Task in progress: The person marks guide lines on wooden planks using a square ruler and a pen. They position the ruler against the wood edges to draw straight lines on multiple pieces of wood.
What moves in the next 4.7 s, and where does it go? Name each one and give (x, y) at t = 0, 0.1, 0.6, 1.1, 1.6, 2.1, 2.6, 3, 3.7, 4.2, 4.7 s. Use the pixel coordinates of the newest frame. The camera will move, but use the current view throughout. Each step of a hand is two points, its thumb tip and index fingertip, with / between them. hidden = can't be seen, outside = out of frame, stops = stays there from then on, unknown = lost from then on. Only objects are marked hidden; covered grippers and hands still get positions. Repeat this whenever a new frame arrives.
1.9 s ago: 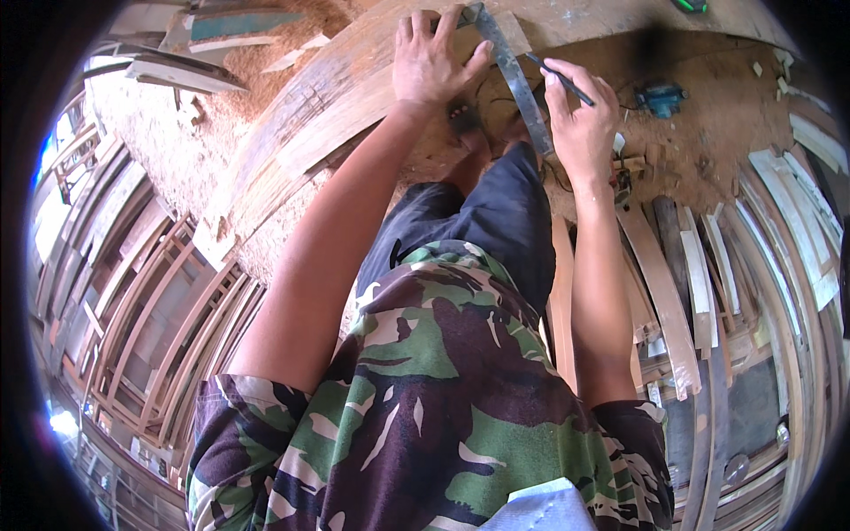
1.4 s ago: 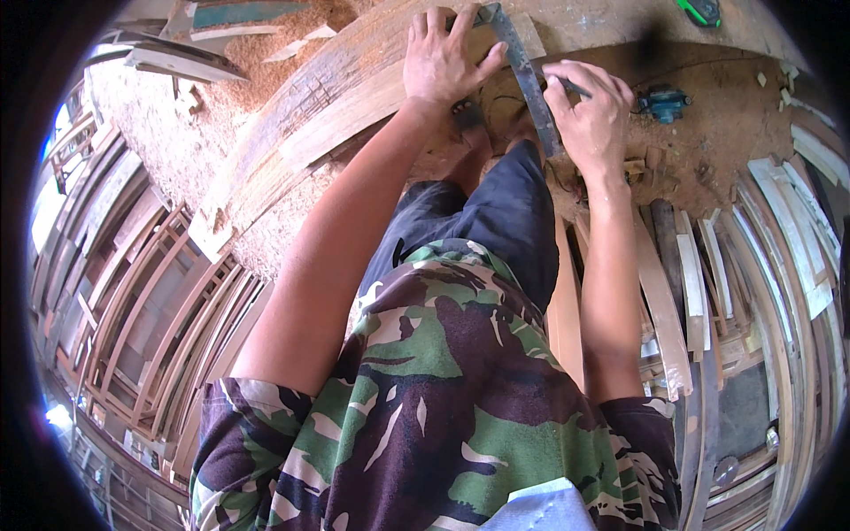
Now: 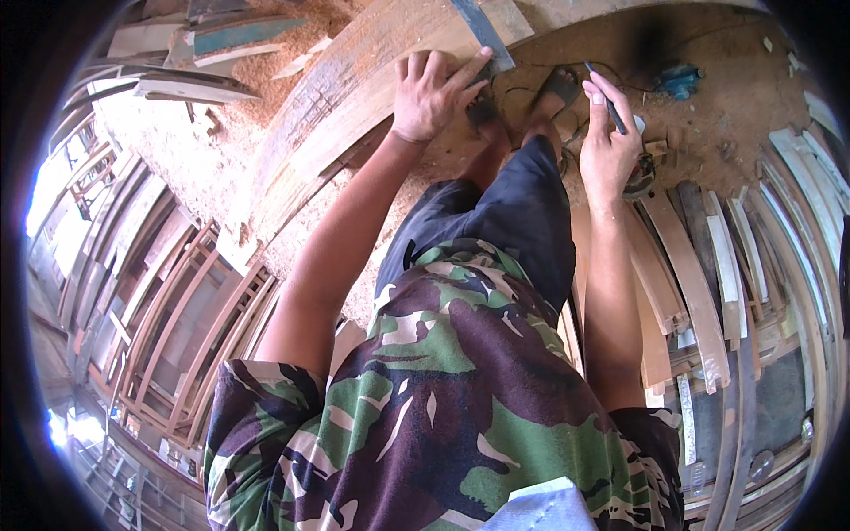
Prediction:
metal square ruler: (483, 29) (490, 27) (505, 25) (506, 23) (507, 19) outside (587, 46) (684, 1) (731, 80) (733, 95) (725, 93)
black pen: (608, 102) (612, 106) (615, 107) (610, 91) (538, 16) (592, 82) (645, 75) (685, 73) (705, 122) (708, 140) (703, 147)
light wooden plank: (388, 90) (391, 90) (394, 86) (393, 89) (392, 94) (390, 94) (388, 97) (384, 92) (391, 59) (391, 66) (414, 77)
left hand: (478, 88)/(493, 53) (492, 79)/(501, 45) (503, 76)/(519, 39) (504, 78)/(520, 40) (508, 76)/(524, 41) (508, 78)/(521, 47) (534, 153)/(558, 125) (421, 78)/(403, 30) (362, 76)/(380, 71) (406, 91)/(376, 73) (425, 101)/(399, 74)
right hand: (597, 91)/(592, 76) (602, 96)/(596, 82) (606, 96)/(601, 81) (598, 81)/(593, 64) (539, 19)/(535, 7) (574, 73)/(568, 66) (562, 108)/(560, 102) (650, 53)/(651, 53) (687, 97)/(684, 96) (688, 115)/(685, 110) (682, 122)/(680, 119)

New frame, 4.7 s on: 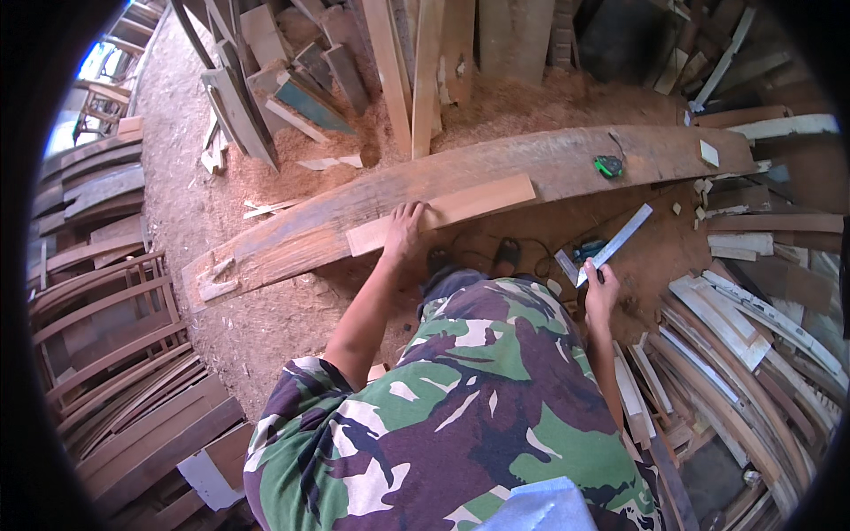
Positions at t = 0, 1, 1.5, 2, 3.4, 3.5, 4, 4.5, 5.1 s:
metal square ruler: (616, 242) (515, 212) (500, 207) (503, 200) (505, 197) (505, 197) (505, 197) (506, 199) (523, 196)
black pen: (600, 276) (530, 240) (547, 181) (540, 189) (532, 191) (532, 191) (530, 192) (538, 204) (551, 190)
light wooden plank: (442, 211) (435, 189) (444, 192) (450, 189) (452, 185) stops
left hand: (433, 231)/(425, 207) (490, 204)/(487, 198) (477, 185)/(471, 177) (485, 188)/(478, 172) (482, 186)/(484, 160) (482, 186)/(484, 160) (482, 185)/(484, 161) (481, 185)/(482, 165) (499, 178)/(499, 161)
right hand: (588, 262)/(587, 262) (532, 221)/(521, 238) (535, 184)/(542, 171) (530, 186)/(532, 182) (525, 190)/(524, 182) (524, 190)/(523, 182) (522, 192)/(520, 183) (528, 198)/(528, 197) (544, 184)/(543, 182)

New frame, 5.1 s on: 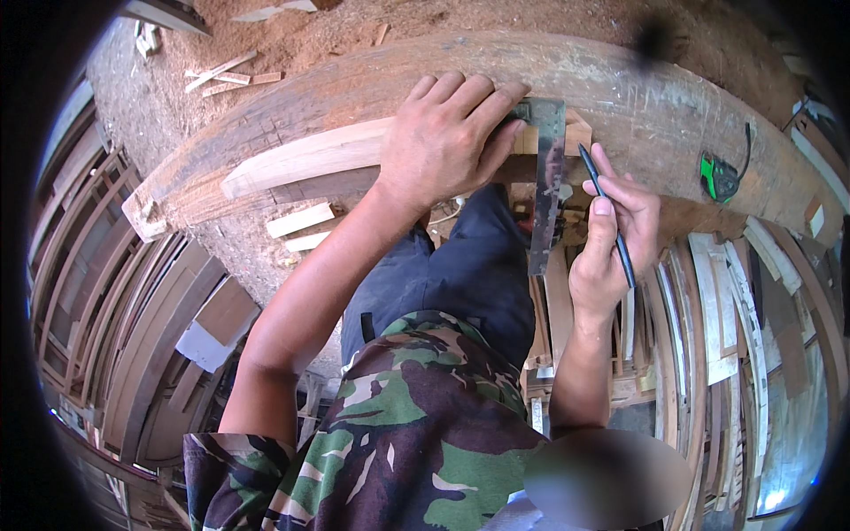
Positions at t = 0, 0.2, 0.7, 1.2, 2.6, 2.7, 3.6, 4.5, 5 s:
metal square ruler: (549, 186) (551, 185) (551, 184) (550, 185) (563, 188) (561, 188) (495, 124) (497, 116) (497, 117)
black pen: (607, 216) (605, 212) (599, 204) (595, 228) (604, 198) (597, 206) (623, 218) (547, 137) (551, 152)
light wooden plank: (406, 142) (409, 141) (412, 141) (413, 142) (415, 144) (414, 144) (394, 96) stops
left hand: (514, 123)/(525, 85) (516, 124)/(526, 85) (515, 125)/(525, 87) (514, 124)/(523, 85) (529, 121)/(541, 86) (530, 123)/(538, 87) (461, 58)/(453, 29) (472, 85)/(468, 45) (468, 83)/(472, 42)
right hand: (600, 197)/(602, 185) (593, 193)/(598, 179) (584, 187)/(590, 175) (589, 202)/(588, 196) (589, 184)/(599, 169) (587, 191)/(598, 175) (615, 204)/(614, 180) (532, 130)/(539, 110) (538, 139)/(540, 124)

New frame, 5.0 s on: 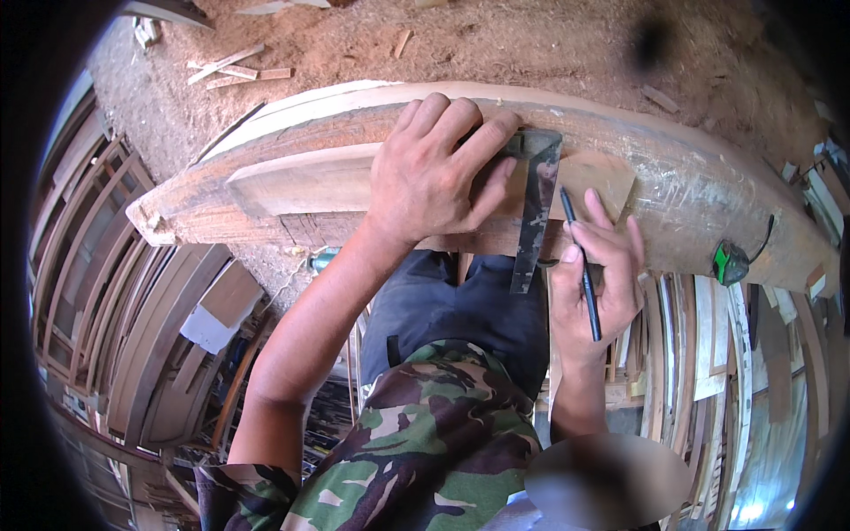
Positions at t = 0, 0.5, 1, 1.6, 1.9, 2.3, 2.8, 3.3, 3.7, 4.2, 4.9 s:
metal square ruler: (535, 212) (545, 213) (546, 215) (582, 219) (583, 218) (583, 216) (594, 219) (594, 220) (593, 220) (590, 220) (607, 308)
black pen: (582, 263) (588, 253) (594, 266) (629, 259) (625, 256) (619, 243) (637, 260) (634, 251) (631, 243) (687, 184) (590, 348)
light wooden plank: (432, 181) (432, 181) (438, 185) (455, 185) (457, 185) (459, 185) (468, 189) (471, 191) (472, 193) (440, 219) (381, 205)
left hand: (509, 162)/(520, 118) (508, 160)/(532, 116) (507, 154)/(527, 116) (549, 158)/(571, 125) (550, 156)/(570, 125) (550, 155)/(568, 124) (560, 151)/(582, 122) (563, 152)/(583, 124) (565, 150)/(584, 122) (572, 141)/(586, 110) (463, 146)/(470, 85)
right hand: (572, 244)/(577, 231) (576, 238)/(588, 219) (583, 248)/(592, 234) (619, 240)/(630, 223) (617, 239)/(628, 218) (606, 236)/(615, 220) (628, 240)/(635, 224) (621, 234)/(633, 214) (618, 231)/(629, 214) (666, 179)/(666, 161) (586, 335)/(599, 349)

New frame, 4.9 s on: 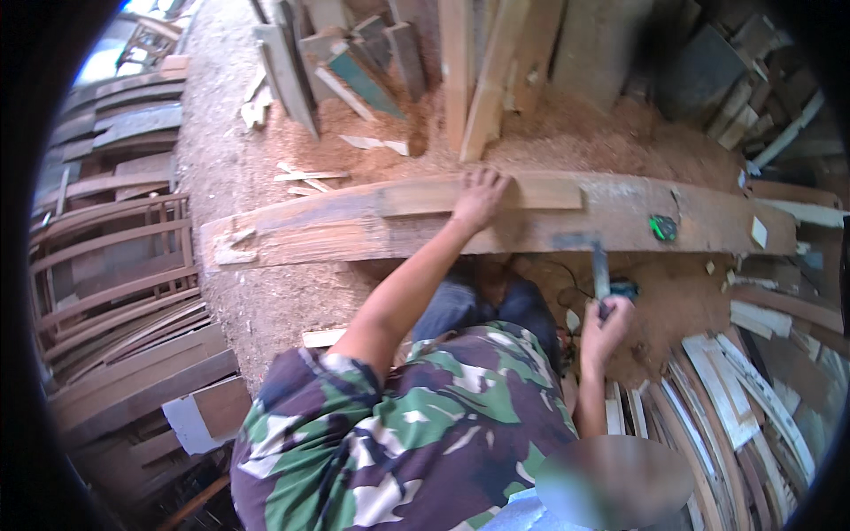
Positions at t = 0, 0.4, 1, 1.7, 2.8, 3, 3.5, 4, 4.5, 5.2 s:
metal square ruler: (600, 269) (608, 313) (586, 300) (624, 276) hidden hidden hidden hidden (619, 212) (610, 294)
black pen: (604, 311) (599, 361) (579, 346) (619, 324) hidden hidden hidden hidden (647, 240) (566, 299)
light wooden plank: (481, 195) (497, 213) (489, 184) (490, 216) (444, 202) (479, 214) stops
light wooden plank with a knot hole: hidden hidden (331, 359) (331, 359) (331, 359) (331, 359) (351, 359) (333, 360) (303, 313) (431, 279)
left hand: (502, 213)/(506, 176) (497, 238)/(522, 227) (475, 199)/(486, 178) (472, 234)/(497, 214) (489, 242)/(490, 234) (428, 272)/(417, 269) (385, 347)/(375, 363) (361, 336)/(351, 333) (340, 312)/(323, 312) (375, 290)/(365, 307)
right hand: (598, 304)/(609, 304) (588, 341)/(598, 349) (568, 324)/(579, 334) (607, 305)/(619, 312) (577, 201)/(573, 185) (558, 195)/(556, 180) (557, 182)/(555, 167) (597, 196)/(595, 180) (643, 235)/(644, 219) (545, 276)/(560, 290)

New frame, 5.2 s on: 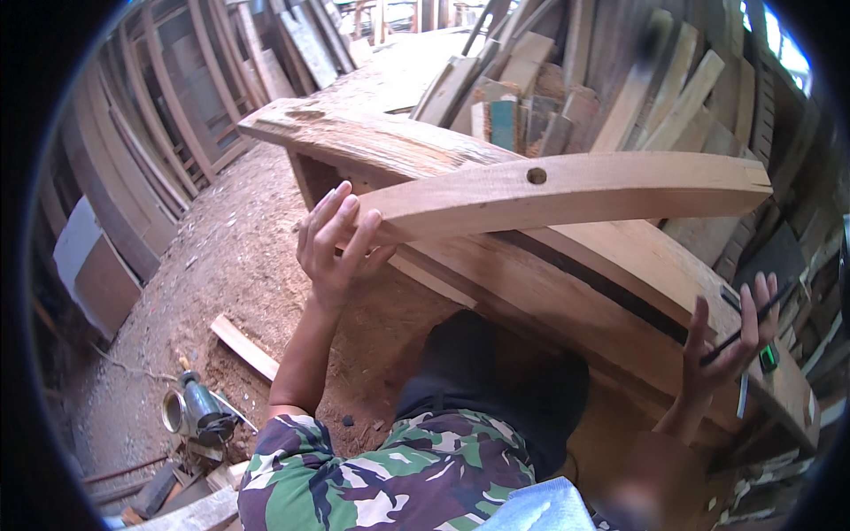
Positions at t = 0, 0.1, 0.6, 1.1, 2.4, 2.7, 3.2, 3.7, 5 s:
black pen: (746, 325) (756, 311) (749, 287) (742, 304) (746, 326) (749, 326) (747, 322) (723, 360) (730, 364)
light wooden plank with a knot hole: (558, 190) (599, 202) (674, 248) (679, 255) (578, 217) (578, 211) (577, 216) (680, 261) (589, 209)
left hand: (395, 232)/(373, 209) (415, 229)/(398, 183) (486, 184)/(504, 138) (454, 175)/(466, 133) (447, 177)/(470, 145) (455, 176)/(475, 143) (448, 181)/(467, 140) (429, 168)/(431, 134) (431, 175)/(433, 164)
right hand: (711, 295)/(751, 286) (713, 288)/(761, 271) (711, 306)/(737, 273) (718, 318)/(733, 288) (727, 326)/(738, 286) (732, 329)/(742, 288) (725, 326)/(739, 288) (712, 331)/(722, 322) (729, 334)/(726, 332)

